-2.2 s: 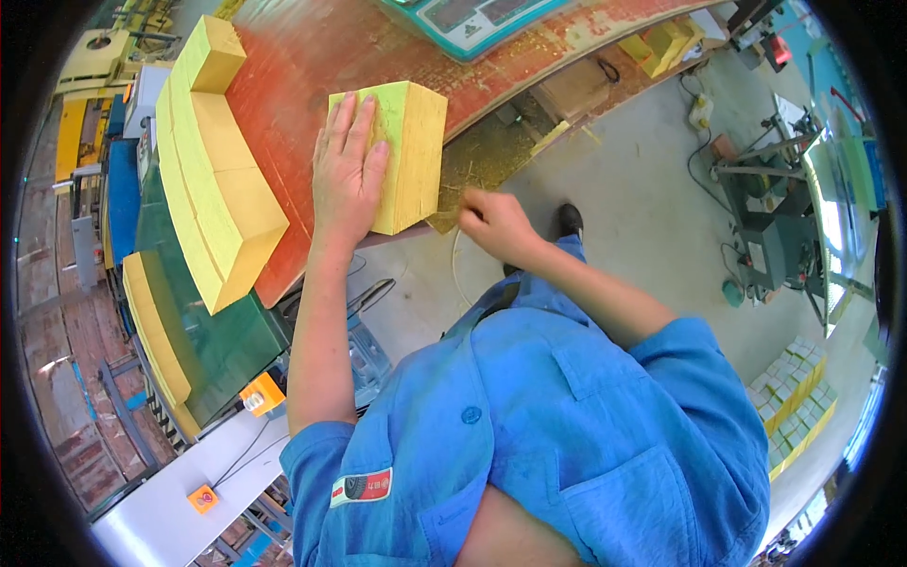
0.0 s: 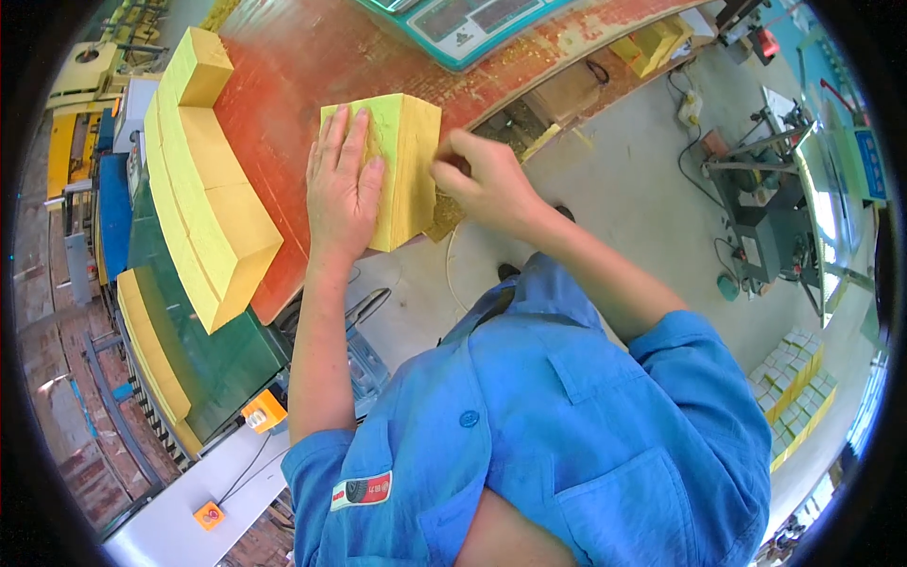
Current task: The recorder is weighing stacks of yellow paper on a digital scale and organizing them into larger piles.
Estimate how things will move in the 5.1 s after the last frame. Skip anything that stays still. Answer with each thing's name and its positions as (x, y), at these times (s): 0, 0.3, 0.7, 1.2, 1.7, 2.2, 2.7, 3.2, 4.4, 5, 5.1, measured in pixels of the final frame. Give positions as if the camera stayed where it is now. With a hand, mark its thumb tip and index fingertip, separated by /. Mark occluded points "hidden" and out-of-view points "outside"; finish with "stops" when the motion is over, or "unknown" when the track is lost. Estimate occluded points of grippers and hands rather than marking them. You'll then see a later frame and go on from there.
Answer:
tall yellow paper stack: hidden hidden (389, 164) (389, 161) (392, 158) (386, 162) (381, 166) (332, 123) outside stops
yellow paper stack with frayed edges: (206, 72) (206, 72) (206, 72) (206, 72) (206, 72) (206, 72) (206, 72) (206, 72) (204, 71) (247, 67) (274, 70)
right hand: (442, 182)/(449, 175) (423, 140)/(432, 133) (455, 217)/(459, 211) (503, 244)/(498, 237) (449, 186)/(445, 193) (430, 200)/(416, 181) (531, 226)/(533, 201) (430, 161)/(398, 118) (380, 148)/(365, 134) (382, 152)/(368, 141) (376, 132)/(360, 118)

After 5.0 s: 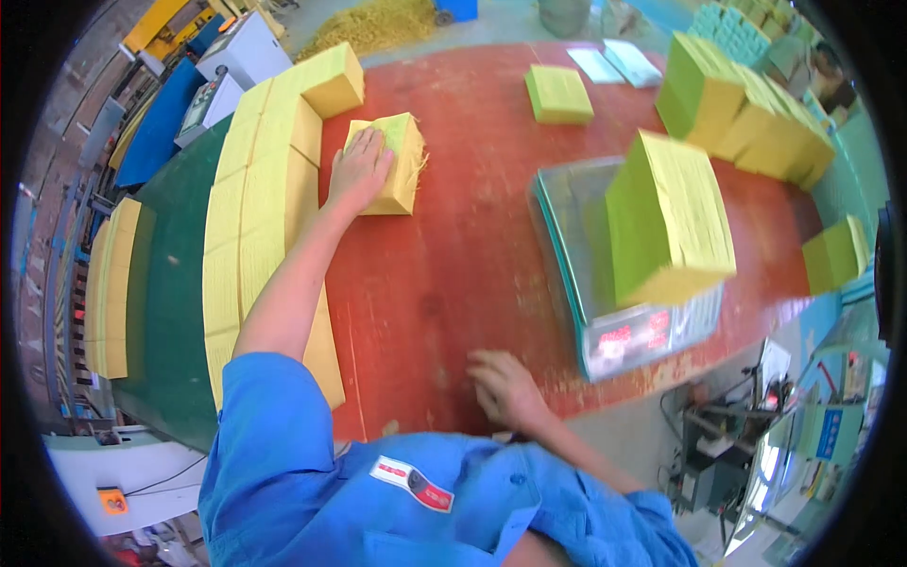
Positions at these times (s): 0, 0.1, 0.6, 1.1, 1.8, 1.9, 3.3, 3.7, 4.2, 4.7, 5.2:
yellow paper stack with frayed edges: (383, 164) (419, 218) (497, 423) (513, 457) (507, 462) (509, 463) (505, 461) (506, 462) (505, 461) (509, 464) (500, 462)
left hand: (388, 155)/(371, 137) (417, 218)/(409, 181) (467, 423)/(491, 391) (478, 450)/(518, 436) (482, 444)/(519, 433) stops
right hand: (480, 386)/(475, 372) (489, 374)/(485, 358) (552, 398)/(555, 397) (554, 415)/(533, 415) (522, 436)/(520, 423) (518, 432)/(516, 421) (496, 457)/(498, 450) (479, 472)/(487, 449) (475, 478)/(485, 469) (473, 455)/(467, 459) (545, 457)/(556, 456)

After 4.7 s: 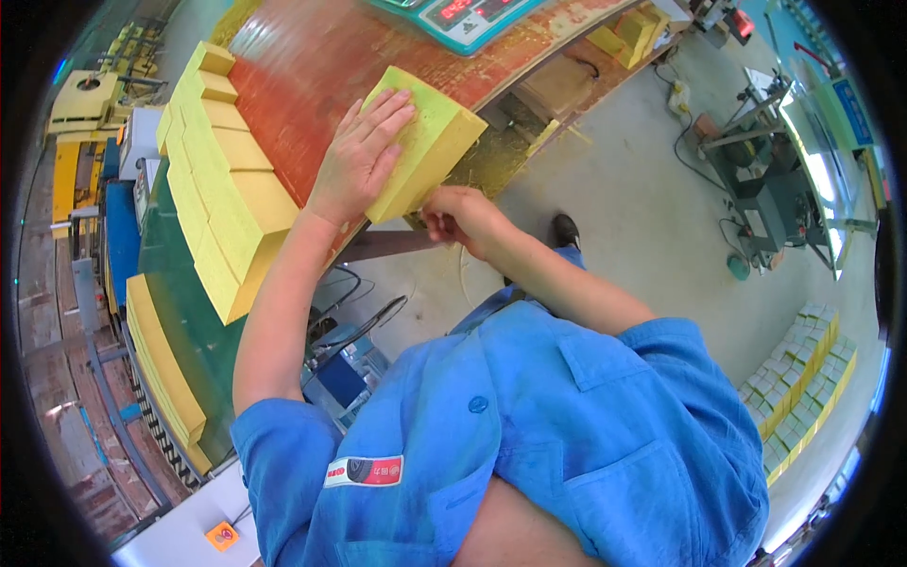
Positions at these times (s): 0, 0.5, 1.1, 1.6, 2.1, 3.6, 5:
yellow paper stack with frayed edges: (418, 143) (405, 146) (415, 148) (413, 147) (402, 143) (391, 171) outside
left hand: (391, 146)/(411, 111) (389, 147)/(408, 112) (388, 147)/(408, 112) (387, 148)/(408, 111) (409, 178)/(406, 125) (376, 216)/(385, 194) outside
right hand: (430, 202)/(429, 212) (467, 130)/(479, 124) (471, 155)/(474, 156) (489, 131)/(494, 127) (482, 116)/(465, 133) (467, 135)/(459, 159) outside

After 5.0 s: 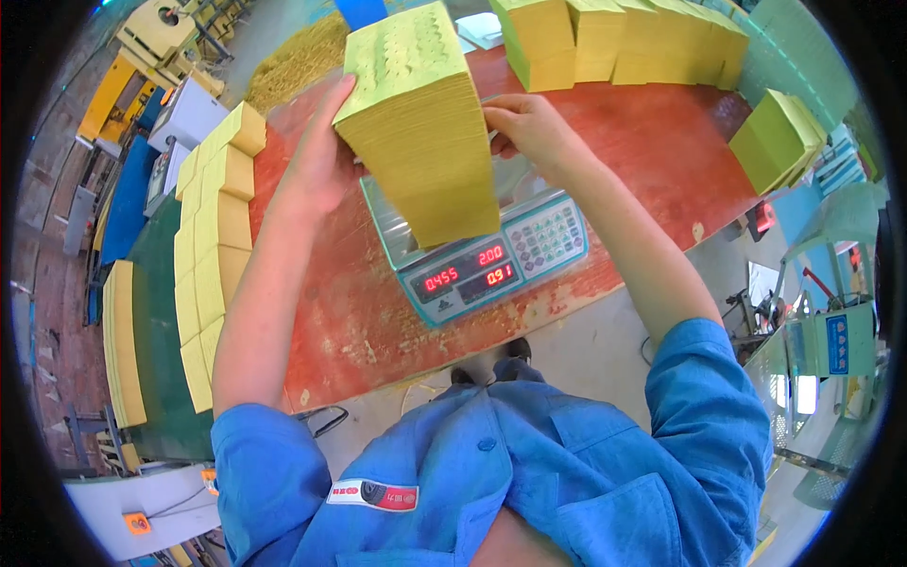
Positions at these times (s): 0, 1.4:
left hand: (349, 80)/(383, 88) (316, 155)/(333, 147)
right hand: (484, 110)/(474, 118) (519, 72)/(500, 75)

